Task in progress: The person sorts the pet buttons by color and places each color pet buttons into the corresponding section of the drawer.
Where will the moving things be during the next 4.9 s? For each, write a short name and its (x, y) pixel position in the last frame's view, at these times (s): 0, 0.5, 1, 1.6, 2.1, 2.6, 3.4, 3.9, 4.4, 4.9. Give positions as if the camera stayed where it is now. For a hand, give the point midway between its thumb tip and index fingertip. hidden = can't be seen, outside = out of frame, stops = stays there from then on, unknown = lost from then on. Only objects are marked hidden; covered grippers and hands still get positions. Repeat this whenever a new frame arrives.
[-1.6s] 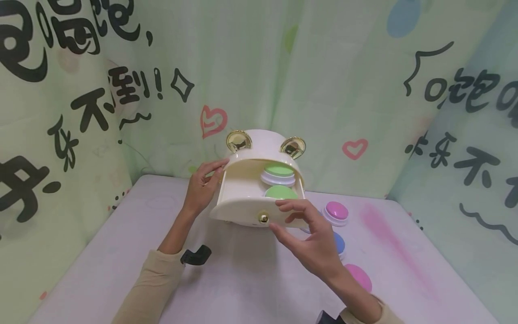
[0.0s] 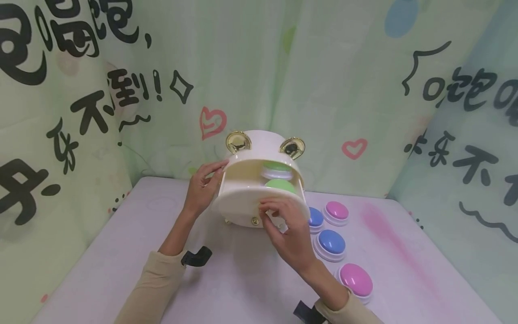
white arched top drawer with gold knob: (261, 194) (261, 180) stops
right hand: (267, 210) (267, 188) (267, 180) (267, 187) (258, 207) (259, 212) (262, 201) (262, 203) (264, 210) (263, 220)

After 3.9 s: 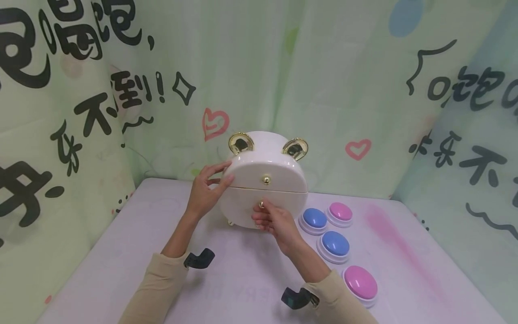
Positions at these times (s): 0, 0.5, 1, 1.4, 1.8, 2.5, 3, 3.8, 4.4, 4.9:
white rectangular middle drawer with gold knob: (263, 202) (264, 206) (264, 211) (263, 215) (262, 219) stops
right hand: (265, 204) (267, 211) (266, 222) (264, 229) (263, 235) (267, 243) (306, 218) (335, 212) (326, 236) (332, 236)

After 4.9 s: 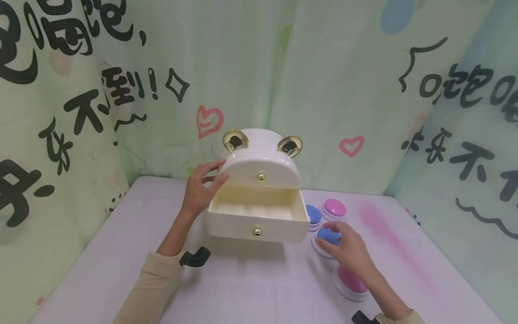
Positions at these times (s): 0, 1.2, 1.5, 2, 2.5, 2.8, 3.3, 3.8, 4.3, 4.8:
blue pet button: (328, 241) (328, 241) (330, 238) (332, 222) (330, 211) (326, 204) (315, 197) (297, 198) (278, 213) (278, 213)
right hand: (327, 232) (331, 235) (333, 230) (342, 216) (341, 205) (338, 199) (327, 192) (309, 195) (304, 200) (309, 200)

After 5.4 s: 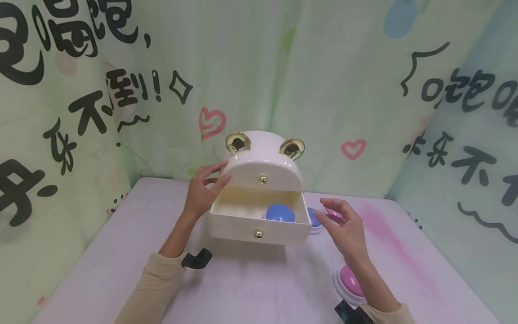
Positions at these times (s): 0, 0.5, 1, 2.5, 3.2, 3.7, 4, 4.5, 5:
blue pet button: (313, 220) (313, 220) (314, 219) (314, 219) (313, 214) (315, 212) (317, 211) (318, 207) (320, 201)
right hand: (323, 205) (324, 208) (322, 214) (317, 216) (319, 213) (322, 211) (325, 208) (328, 205) (331, 199)

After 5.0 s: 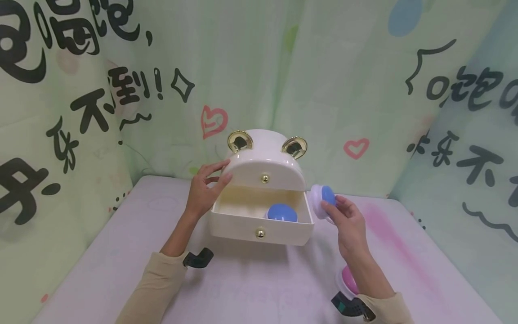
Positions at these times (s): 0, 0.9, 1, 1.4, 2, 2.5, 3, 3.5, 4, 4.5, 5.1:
blue pet button: (322, 201) (310, 194) (306, 195) (291, 201) (245, 203) stops
right hand: (334, 198) (320, 193) (316, 194) (299, 202) (292, 208) (290, 212) (281, 224) (273, 231) (266, 237) (269, 232) (269, 221)

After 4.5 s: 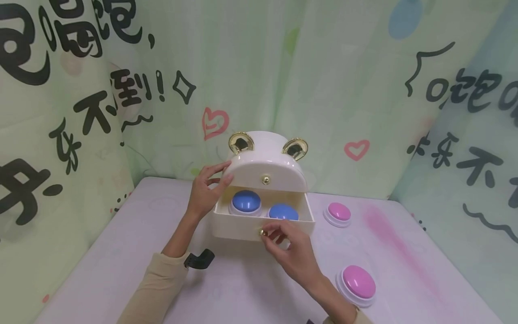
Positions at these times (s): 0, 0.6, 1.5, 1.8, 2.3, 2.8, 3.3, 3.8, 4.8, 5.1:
white rectangular middle drawer with gold knob: (263, 219) (263, 212) (262, 203) stops
right hand: (270, 233) (269, 222) (268, 208) (269, 205) (268, 203) (265, 212) (262, 220) (262, 232) (261, 224) (261, 224)

